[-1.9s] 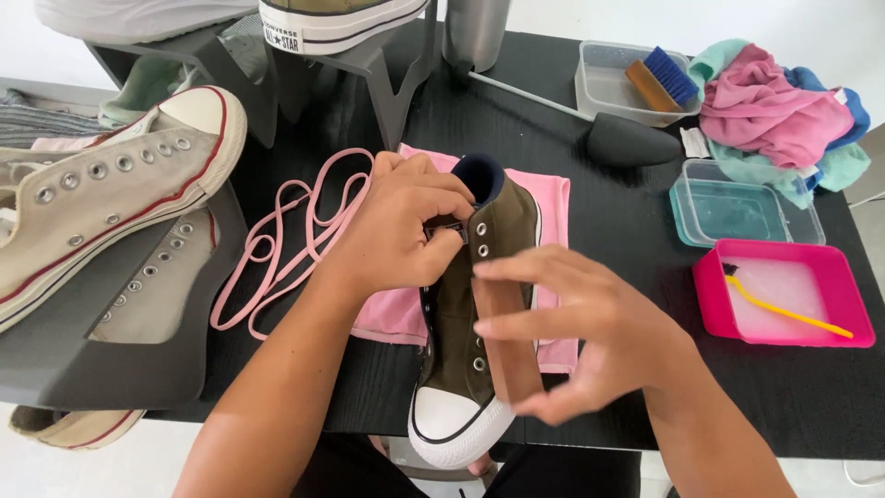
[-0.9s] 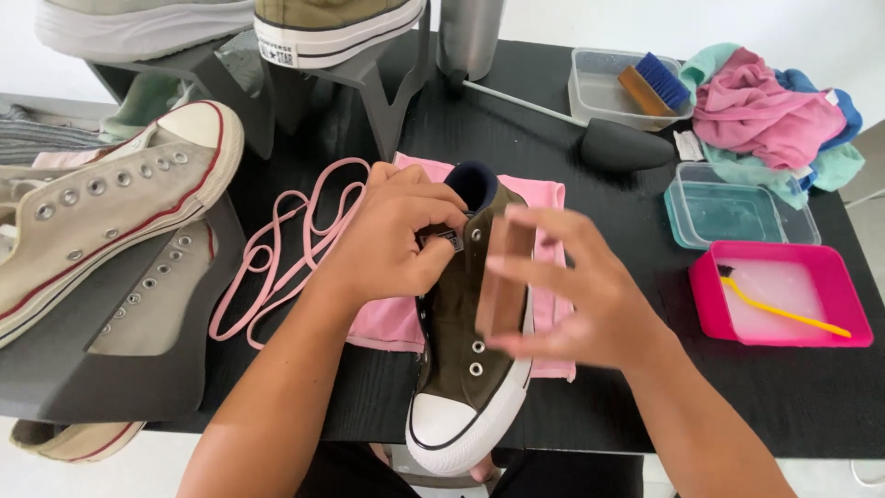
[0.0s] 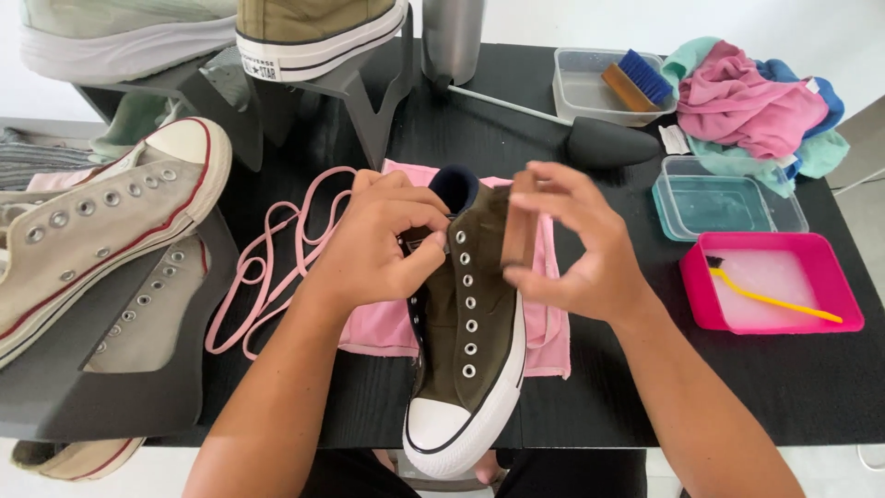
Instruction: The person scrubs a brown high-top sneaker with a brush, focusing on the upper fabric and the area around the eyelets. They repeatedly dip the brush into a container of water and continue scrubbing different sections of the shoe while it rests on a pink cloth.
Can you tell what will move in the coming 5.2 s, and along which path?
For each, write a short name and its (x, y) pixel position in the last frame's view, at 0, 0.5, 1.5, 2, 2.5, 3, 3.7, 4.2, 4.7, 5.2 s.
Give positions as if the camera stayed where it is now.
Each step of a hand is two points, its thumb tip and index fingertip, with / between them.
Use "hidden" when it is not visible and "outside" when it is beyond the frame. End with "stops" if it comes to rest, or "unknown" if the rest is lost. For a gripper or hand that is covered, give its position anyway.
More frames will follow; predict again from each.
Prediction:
olive-brown high-top sneaker: (470, 321) (470, 320) (467, 319) (465, 318) (468, 287) (471, 287) (470, 293) stops
wooden brush with dark bristles: (519, 224) (509, 217) (515, 223) (643, 69) (596, 74) (592, 77) (622, 55) (615, 58) (599, 54) (601, 59)
left hand: (437, 237)/(440, 252) (437, 229)/(422, 253) (432, 231)/(419, 252) (427, 233)/(417, 253) (435, 233)/(429, 250) stops
right hand: (504, 274)/(517, 206) (499, 264)/(518, 190) (498, 265)/(515, 198) (617, 78)/(643, 45) (579, 86)/(598, 51) (576, 96)/(591, 57) (591, 72)/(633, 26) (591, 80)/(619, 39) (581, 78)/(610, 30) (585, 87)/(604, 40)

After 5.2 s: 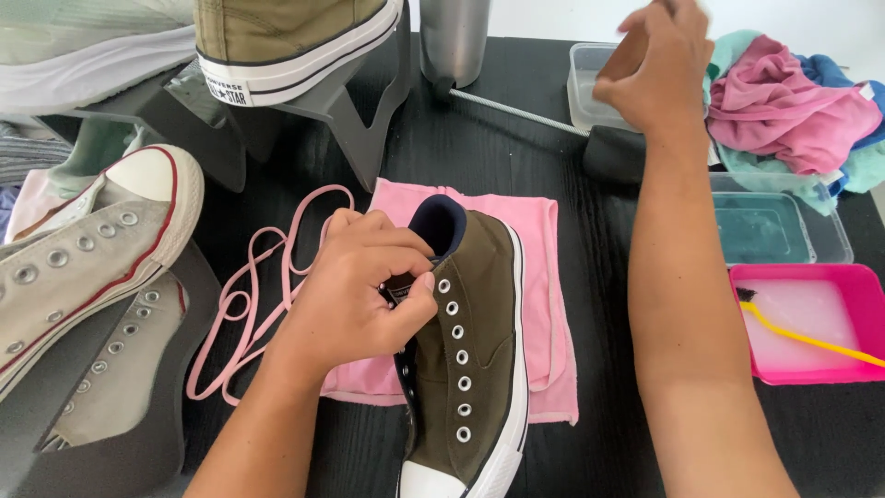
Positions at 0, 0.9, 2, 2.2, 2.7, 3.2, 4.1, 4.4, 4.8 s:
wooden brush with dark bristles: (624, 58) (646, 55) (661, 41) (675, 33) (681, 38) (668, 46) (675, 31) (658, 43) (657, 42)
right hand: (603, 90)/(627, 36) (617, 76)/(664, 35) (629, 49)/(702, 7) (644, 40)/(721, 5) (651, 43)/(729, 9) (634, 57)/(703, 7) (630, 36)/(720, 5) (625, 55)/(700, 23) (623, 54)/(695, 24)

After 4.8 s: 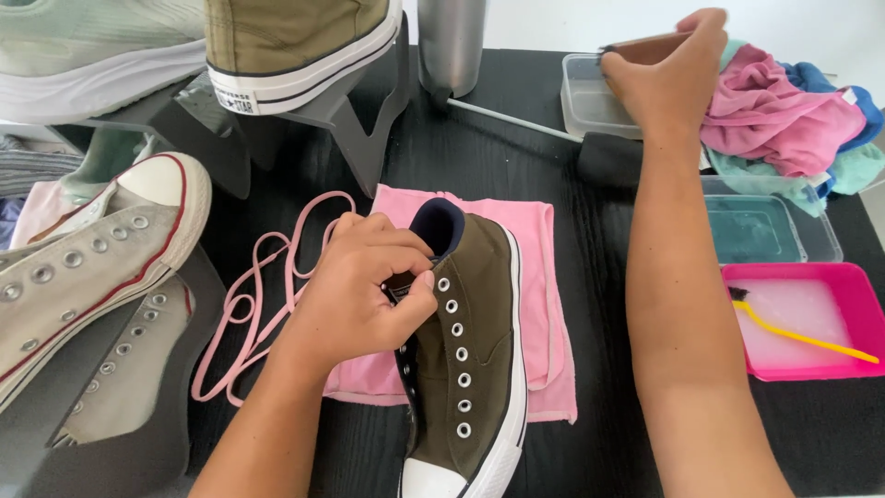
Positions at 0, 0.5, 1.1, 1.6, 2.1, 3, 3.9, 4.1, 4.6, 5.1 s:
olive-brown high-top sneaker: (465, 349) (465, 348) (458, 379) (465, 391) (481, 402) (472, 394) (454, 376) (452, 381) (445, 373) (442, 389)
wooden brush with dark bristles: (646, 48) (650, 41) (504, 206) (507, 243) (519, 276) (510, 254) (494, 249) (499, 297) (465, 219) (485, 226)
left hand: (425, 280)/(418, 299) (424, 280)/(416, 300) (419, 275)/(413, 297) (434, 282)/(423, 309) (462, 308)/(450, 326) (431, 293)/(426, 322) (401, 259)/(390, 299) (400, 262)/(384, 299) (404, 253)/(380, 292) (413, 265)/(381, 308)
right hand: (613, 60)/(681, 31) (625, 56)/(680, 36) (521, 230)/(521, 142) (487, 295)/(539, 211) (493, 336)/(555, 243) (491, 306)/(535, 231) (494, 299)/(506, 224) (501, 349)/(489, 266) (485, 265)/(456, 210) (496, 275)/(472, 209)

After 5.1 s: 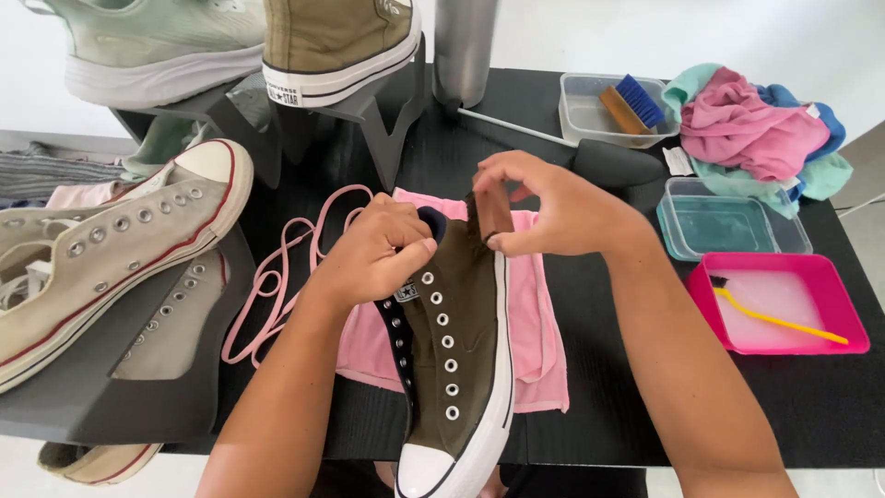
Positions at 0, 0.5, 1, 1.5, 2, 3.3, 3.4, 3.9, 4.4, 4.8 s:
wooden brush with dark bristles: (492, 209) (507, 228) (510, 264) (501, 292) (490, 333) (476, 276) (477, 295) (472, 324) (484, 296) (484, 283)
left hand: (428, 242)/(399, 279) (432, 245)/(400, 280) (439, 247)/(408, 282) (435, 240)/(391, 254) (436, 239)/(388, 251) (435, 232)/(418, 270) (431, 227)/(431, 274) (398, 224)/(439, 281) (386, 221)/(436, 280) (377, 218)/(439, 281)
right hand: (501, 251)/(481, 195) (504, 276)/(505, 203) (501, 322)/(506, 216) (487, 361)/(493, 247) (475, 398)/(470, 286) (455, 336)/(474, 270) (458, 359)/(468, 290) (462, 374)/(456, 307) (465, 357)/(467, 283) (470, 341)/(477, 268)

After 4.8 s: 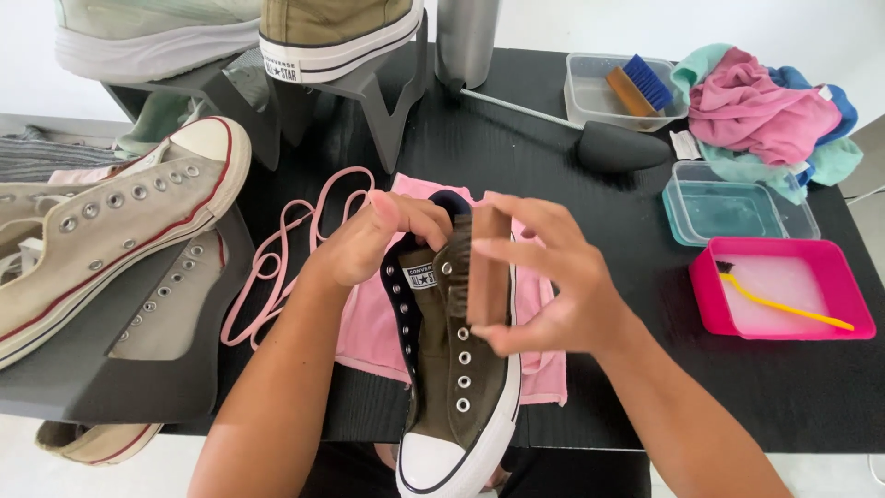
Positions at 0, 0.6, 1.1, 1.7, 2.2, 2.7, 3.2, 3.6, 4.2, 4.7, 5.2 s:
olive-brown high-top sneaker: (458, 346) (459, 344) (463, 343) (463, 344) (457, 343) (455, 339) (457, 340) (453, 340) (446, 338) stops
wooden brush with dark bristles: (484, 267) (508, 229) (503, 207) (500, 228) (504, 223) (510, 226) (514, 232) (504, 289) (482, 356) (491, 330) (485, 244)
left hand: (374, 197)/(438, 265) (371, 191)/(438, 270) (373, 199)/(449, 271) (379, 201)/(441, 269) (378, 191)/(430, 266) (385, 190)/(433, 263) (390, 194)/(435, 266) (390, 192)/(429, 266) (392, 188)/(430, 266) (388, 189)/(427, 265) (380, 175)/(420, 255)
right hand: (470, 325)/(477, 250) (499, 284)/(504, 203) (493, 242)/(514, 179) (480, 276)/(504, 206) (493, 273)/(512, 186) (500, 287)/(518, 183) (501, 290)/(524, 194) (500, 353)/(488, 238) (474, 433)/(450, 307) (485, 396)/(474, 287) (460, 306)/(499, 225)

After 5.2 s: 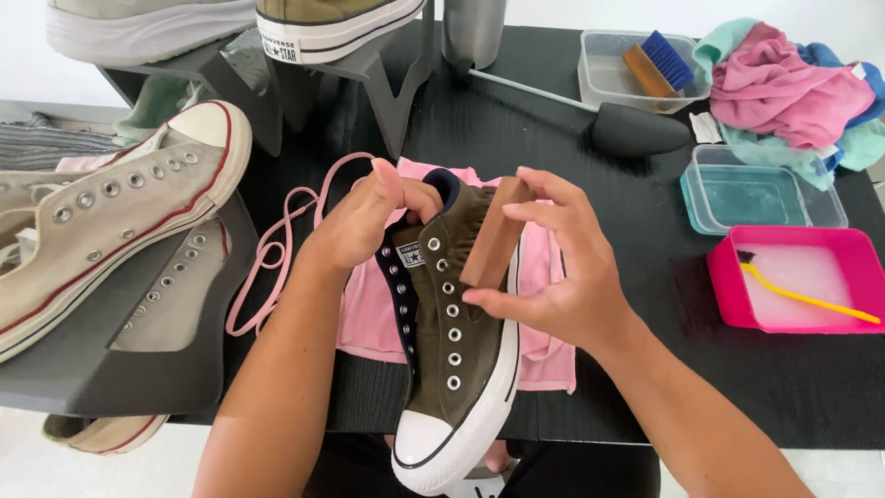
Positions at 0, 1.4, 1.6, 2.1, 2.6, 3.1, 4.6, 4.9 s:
wooden brush with dark bristles: (495, 235) (508, 274) (502, 305) (505, 273) (517, 252) (502, 255) (508, 260) (515, 217)
left hand: (385, 163)/(427, 246) (395, 174)/(437, 245) (400, 179)/(440, 244) (397, 178)/(442, 246) (395, 176)/(440, 246) (394, 175)/(432, 244) (415, 194)/(432, 237) (420, 196)/(390, 217)
right hand: (468, 300)/(510, 215) (492, 329)/(490, 249) (493, 364)/(476, 281) (496, 340)/(482, 247) (505, 314)/(509, 217) (486, 319)/(497, 224) (498, 312)/(495, 221) (500, 274)/(519, 184)

